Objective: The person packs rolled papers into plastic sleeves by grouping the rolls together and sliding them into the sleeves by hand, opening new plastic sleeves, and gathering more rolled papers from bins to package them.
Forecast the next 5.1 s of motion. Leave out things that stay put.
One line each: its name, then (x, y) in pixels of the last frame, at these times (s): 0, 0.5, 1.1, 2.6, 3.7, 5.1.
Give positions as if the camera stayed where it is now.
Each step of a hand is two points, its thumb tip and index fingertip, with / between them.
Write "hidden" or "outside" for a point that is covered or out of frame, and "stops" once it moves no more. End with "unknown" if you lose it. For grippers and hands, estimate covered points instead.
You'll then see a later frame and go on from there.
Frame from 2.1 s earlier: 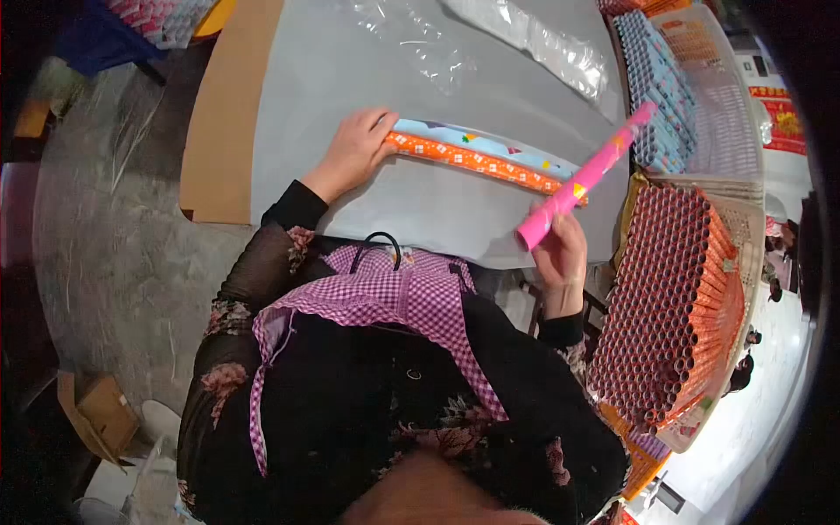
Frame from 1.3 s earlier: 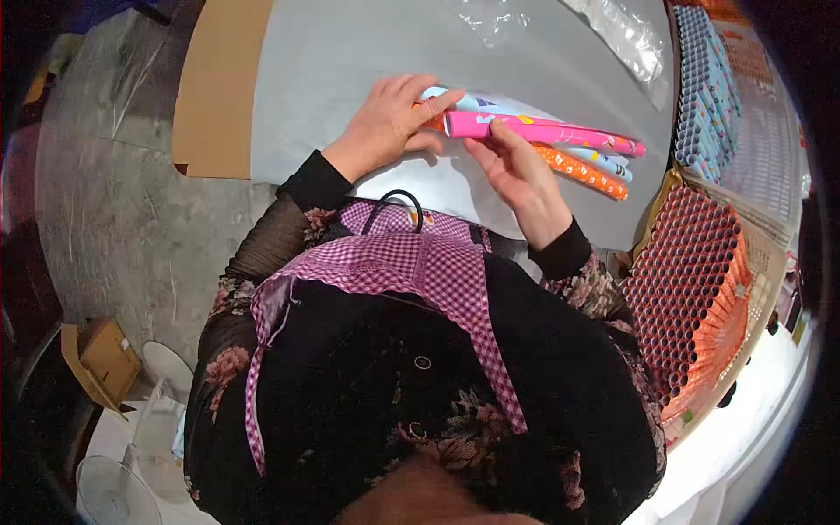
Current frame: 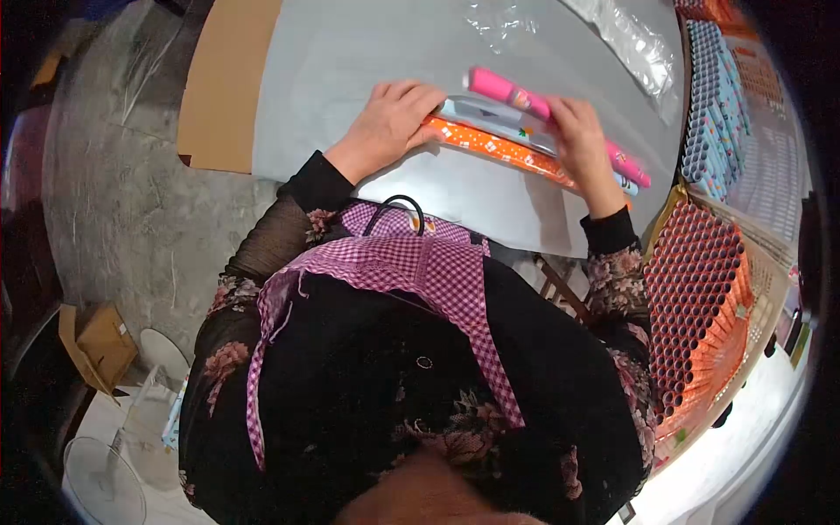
pink patterned paper roll: (549, 110) (535, 97) (536, 116) (546, 123) (547, 124) (564, 131)
light blue patterned paper roll: (533, 136) (519, 130) (503, 127) (544, 142) (548, 145) (557, 148)
orange patterned paper roll: (525, 157) (520, 153) (517, 154) (536, 161) (537, 159) (551, 168)
left hand: (437, 137)/(443, 99) (438, 133)/(441, 108) (439, 129)/(439, 110) (464, 117)/(474, 83) (433, 95)/(411, 88) (516, 64)/(516, 41)
right hand: (551, 123)/(544, 95) (512, 90)/(501, 70) (500, 118)/(495, 87) (467, 159)/(478, 72) (469, 149)/(478, 82) (457, 131)/(468, 88)

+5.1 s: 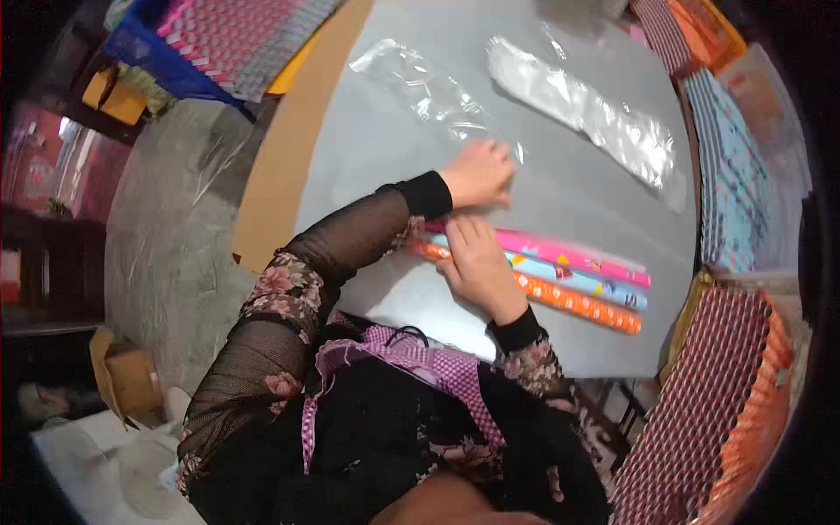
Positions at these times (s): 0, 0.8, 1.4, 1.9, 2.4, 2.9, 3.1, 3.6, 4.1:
pink patterned paper roll: (541, 249) (533, 255) (529, 256) (532, 254) (534, 249) (537, 249) (537, 250) (530, 272) (538, 269)
light blue patterned paper roll: (535, 268) (528, 273) (524, 272) (526, 273) (531, 270) (532, 270) (533, 269) (524, 287) (533, 285)
orange patterned paper roll: (530, 287) (523, 292) (522, 292) (524, 292) (527, 289) (527, 288) (528, 288) (520, 305) (533, 303)
clear plastic sleeve: (436, 94) (405, 130) (406, 151) (412, 142) (429, 146) (427, 137) (424, 122) (339, 55) (337, 88)
left hand: (504, 192)/(503, 169) (439, 197)/(437, 202) (425, 215)/(424, 216) (418, 221)/(407, 223) (480, 140)/(464, 120) (488, 127)/(459, 108) (480, 123)/(466, 115) outside/(207, 1) (349, 7)/(341, 18)
right hand: (442, 261)/(449, 222) (441, 260)/(446, 204) (440, 261)/(441, 223) (441, 261)/(437, 223) (441, 261)/(435, 223) (441, 262)/(435, 223) (442, 263)/(435, 223) (439, 272)/(434, 229) (449, 268)/(441, 226)

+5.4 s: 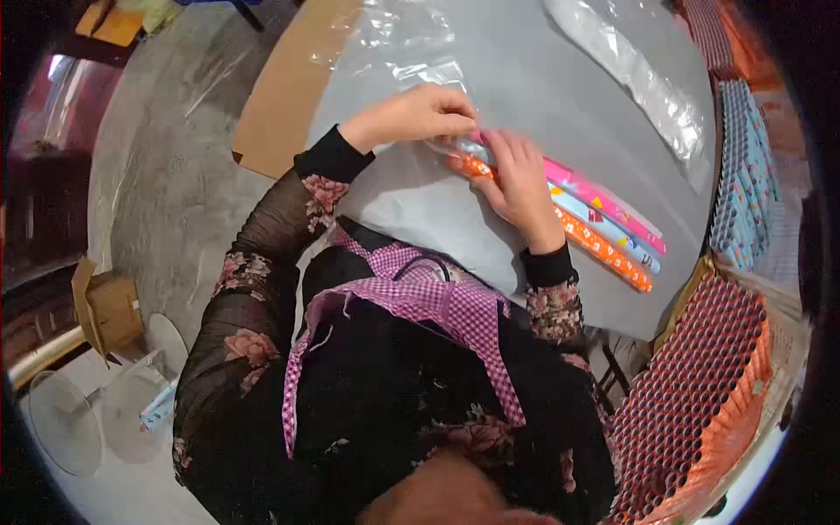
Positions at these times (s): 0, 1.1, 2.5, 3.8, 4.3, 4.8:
clear plastic sleeve: (407, 55) (414, 80) hidden (378, 76) (380, 67) (379, 65)
left hand: (469, 128)/(472, 132) (355, 0)/(363, 14) outside (473, 117)/(464, 123) (447, 78)/(444, 78) (446, 90)/(447, 74)

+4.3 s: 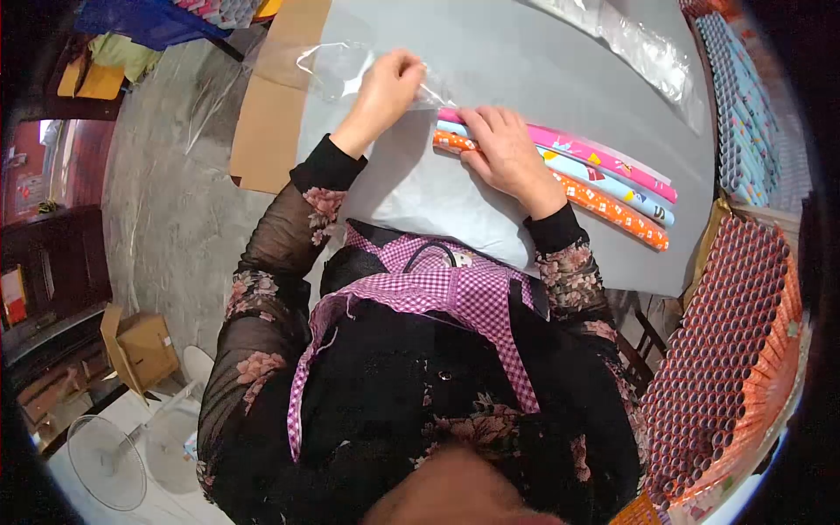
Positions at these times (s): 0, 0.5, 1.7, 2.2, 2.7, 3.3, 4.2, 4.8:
clear plastic sleeve: (349, 71) (347, 69) (351, 80) (351, 76) (352, 79) (349, 93) (357, 94) (369, 96)
left hand: (416, 67)/(414, 67) (417, 78)/(415, 63) (432, 117)/(443, 98) (437, 110)/(432, 105) (455, 107)/(453, 103) (437, 143)/(436, 109) (452, 141)/(462, 99) (458, 159)/(470, 111)
right hand: (469, 152)/(462, 111) (468, 152)/(463, 110) (467, 143)/(464, 101) (467, 132)/(463, 98) (464, 127)/(463, 92) (461, 128)/(464, 88) (464, 138)/(466, 92) (550, 188)/(553, 132)

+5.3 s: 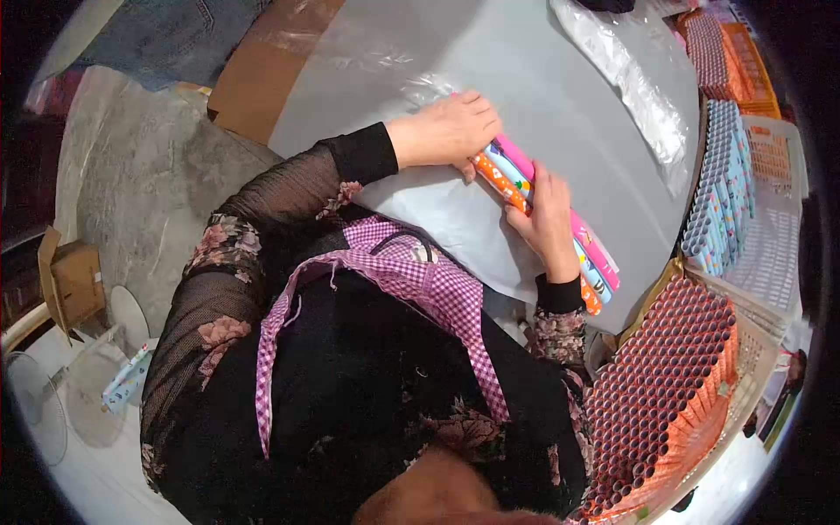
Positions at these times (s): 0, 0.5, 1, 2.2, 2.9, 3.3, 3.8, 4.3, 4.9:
pink patterned paper roll: (558, 197) (540, 157) (540, 153) (526, 156) (535, 159) (530, 140) (539, 173) (521, 136) (500, 96)
light blue patterned paper roll: (532, 196) (533, 175) (530, 170) (515, 167) (526, 173) (514, 145) (522, 178) (507, 143) (484, 103)
orange patterned paper roll: (522, 205) (523, 189) (517, 180) (500, 178) (512, 184) (496, 147) (503, 180) (493, 152) (467, 111)
clear plastic sleeve: (381, 63) (384, 55) (399, 50) (386, 66) (421, 78) (429, 53) (441, 85) (454, 81) (446, 40)
left hand: (459, 176)/(484, 132) (441, 87)/(443, 90) (487, 89)/(492, 90) (454, 164)/(488, 113) (504, 208)/(534, 174) (517, 214)/(555, 179) (516, 246)/(563, 209) (496, 198)/(540, 163) (496, 137)/(492, 125)
right hand: (512, 206)/(534, 159) (523, 197)/(546, 153) (515, 186)/(543, 141) (521, 220)/(551, 167) (541, 243)/(574, 205) (537, 227)/(577, 192) (559, 297)/(594, 268) (546, 260)/(582, 234) (506, 225)/(556, 198)

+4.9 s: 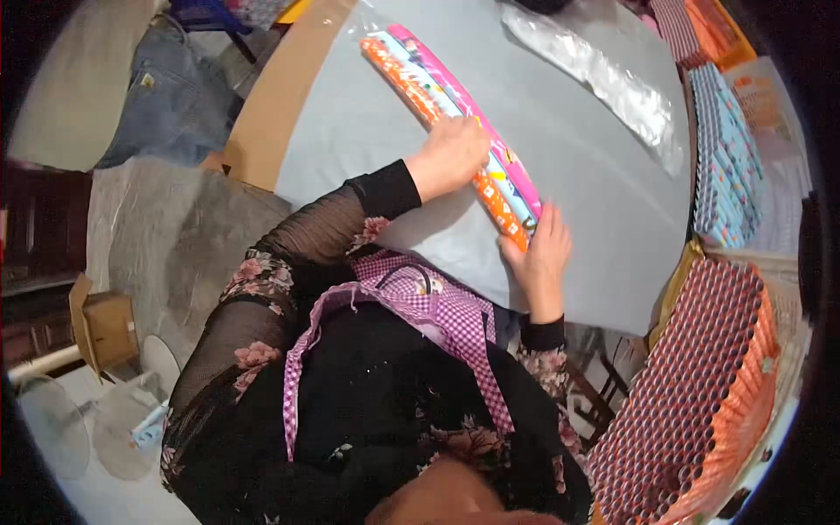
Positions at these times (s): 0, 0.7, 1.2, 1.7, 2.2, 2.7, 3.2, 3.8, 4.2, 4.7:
pink patterned paper roll: (478, 115) (466, 115) (451, 89) (435, 78) (440, 91) (415, 85) (402, 82) (431, 119) (406, 89) (399, 87)
light blue patterned paper roll: (465, 126) (451, 121) (437, 99) (423, 87) (425, 99) (400, 95) (387, 93) (419, 130) (392, 99) (386, 100)
orange patterned paper roll: (450, 136) (435, 129) (421, 107) (409, 96) (408, 109) (382, 105) (372, 105) (404, 143) (379, 112) (373, 115)
clear plastic sleeve: (413, 72) (409, 73) (411, 71) (407, 75) (417, 89) (399, 94) (392, 101) (421, 134) (395, 101) (398, 110)
left hand: (479, 155)/(473, 144) (480, 171)/(476, 167) (484, 177)/(480, 170) (483, 192)/(480, 187) (474, 211)/(470, 206) (477, 229)/(471, 222) (475, 243)/(478, 228) (473, 240)/(475, 225) (438, 180)/(462, 125) (455, 190)/(463, 126)
right hand: (505, 239)/(548, 202) (502, 256)/(542, 220) (487, 222)/(522, 187) (470, 193)/(501, 159) (532, 225)/(498, 211) (542, 215)/(480, 201) (540, 206)/(472, 189) (507, 204)/(484, 187) (486, 208)/(482, 190) (539, 233)/(544, 217)

